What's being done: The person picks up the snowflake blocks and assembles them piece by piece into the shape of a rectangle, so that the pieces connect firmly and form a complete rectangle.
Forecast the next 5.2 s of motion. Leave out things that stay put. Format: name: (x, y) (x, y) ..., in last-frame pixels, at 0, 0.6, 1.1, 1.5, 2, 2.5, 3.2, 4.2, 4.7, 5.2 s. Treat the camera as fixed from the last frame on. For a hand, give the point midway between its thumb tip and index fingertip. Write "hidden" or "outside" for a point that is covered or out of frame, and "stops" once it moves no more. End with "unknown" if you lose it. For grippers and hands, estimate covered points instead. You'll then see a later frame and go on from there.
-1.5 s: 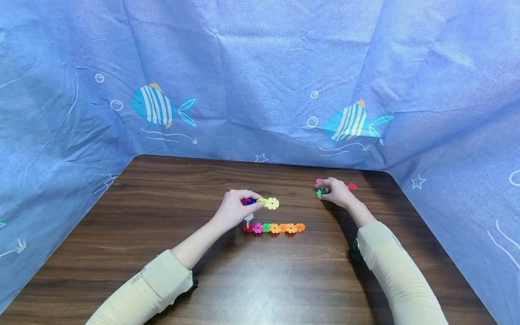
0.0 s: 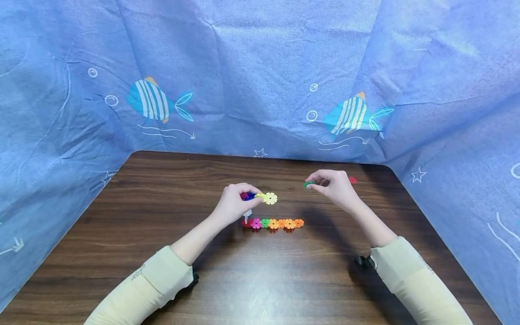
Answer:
green snowflake block: (308, 184) (293, 191) (281, 197) (281, 198) (278, 198) (276, 198) (281, 204) stops
right hand: (308, 186) (295, 191) (284, 199) (282, 199) (281, 199) (279, 199) (297, 192) (340, 178) (341, 182) (338, 185)

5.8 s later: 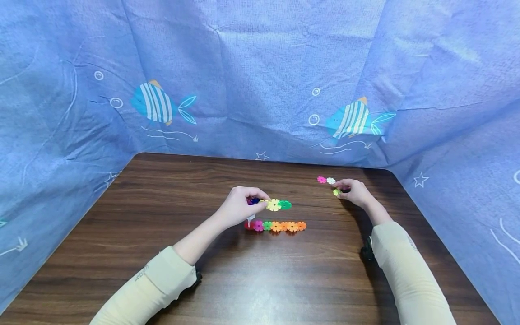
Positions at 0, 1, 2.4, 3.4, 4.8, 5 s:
yellow snowflake block: (336, 192) (335, 189) (312, 184) (295, 199) (288, 206) (288, 206)
right hand: (338, 191) (334, 187) (309, 181) (293, 198) (287, 202) (287, 202)

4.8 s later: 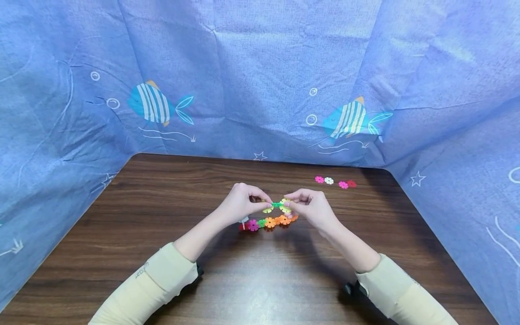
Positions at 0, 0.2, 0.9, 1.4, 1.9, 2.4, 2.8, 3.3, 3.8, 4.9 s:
right hand: (285, 202) (285, 202) (316, 184) (333, 175) (327, 176) (323, 177) (320, 180) (318, 184) (318, 183) (313, 177)

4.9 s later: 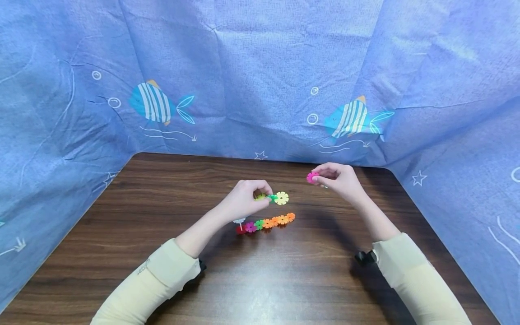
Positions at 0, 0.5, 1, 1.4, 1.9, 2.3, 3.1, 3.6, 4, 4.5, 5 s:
multicolored snowflake block frame: (259, 220) (260, 220) (260, 220) (259, 221) (259, 221) (259, 221) (258, 222) (253, 220) (254, 225) (261, 230) (260, 233)
green snowflake block: (272, 197) (272, 196) (274, 197) (274, 197) (275, 198) (275, 199) (274, 198) (264, 200) (258, 201) (254, 206) (247, 211)
yellow snowflake block: (281, 198) (282, 198) (283, 199) (282, 199) (283, 201) (282, 201) (281, 200) (271, 194) (262, 193) (256, 197) (248, 203)
pink snowflake block: (312, 178) (301, 192) (296, 197) (295, 197) (295, 198) (293, 199) (292, 196) (279, 189) (269, 186) (260, 189) (252, 194)
left hand: (270, 201) (276, 200) (277, 201) (276, 201) (277, 203) (279, 202) (278, 201) (267, 196) (259, 196) (253, 199) (247, 200)
right hand: (314, 177) (303, 192) (297, 198) (297, 199) (296, 200) (295, 201) (297, 197) (323, 189) (332, 187) stops

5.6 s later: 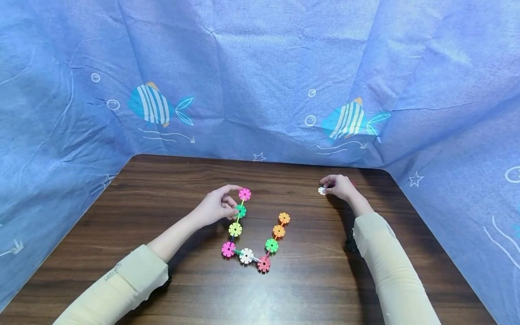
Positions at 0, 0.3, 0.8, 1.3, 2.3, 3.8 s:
multicolored snowflake block frame: (256, 233) (256, 235) (258, 236) (266, 233) (276, 226) (278, 227)
green snowflake block: (241, 211) (242, 214) (245, 216) (254, 212) (265, 205) (265, 208)
yellow snowflake block: (242, 203) (243, 205) (246, 208) (254, 205) (265, 197) (267, 200)
pink snowflake block: (245, 194) (246, 197) (249, 199) (256, 196) (265, 189) (268, 191)
white snowflake block: (323, 190) (321, 190) (318, 188) (308, 181) (279, 189) (276, 191)
left hand: (240, 201) (241, 203) (245, 205) (253, 202) (262, 196) (264, 194)
right hand: (324, 187) (322, 188) (320, 188) (308, 181) (282, 191) (277, 193)

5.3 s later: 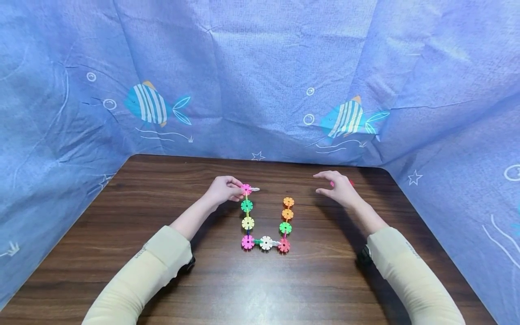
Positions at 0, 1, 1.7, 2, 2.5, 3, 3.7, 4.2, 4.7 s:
pink snowflake block: (333, 184) (334, 183) (335, 185) (334, 185) (324, 182) (312, 179) (286, 183) (272, 189) (265, 191)
right hand: (317, 184) (335, 184) (333, 186) (333, 187) (323, 182) (310, 179) (287, 180) (274, 187) (266, 189)

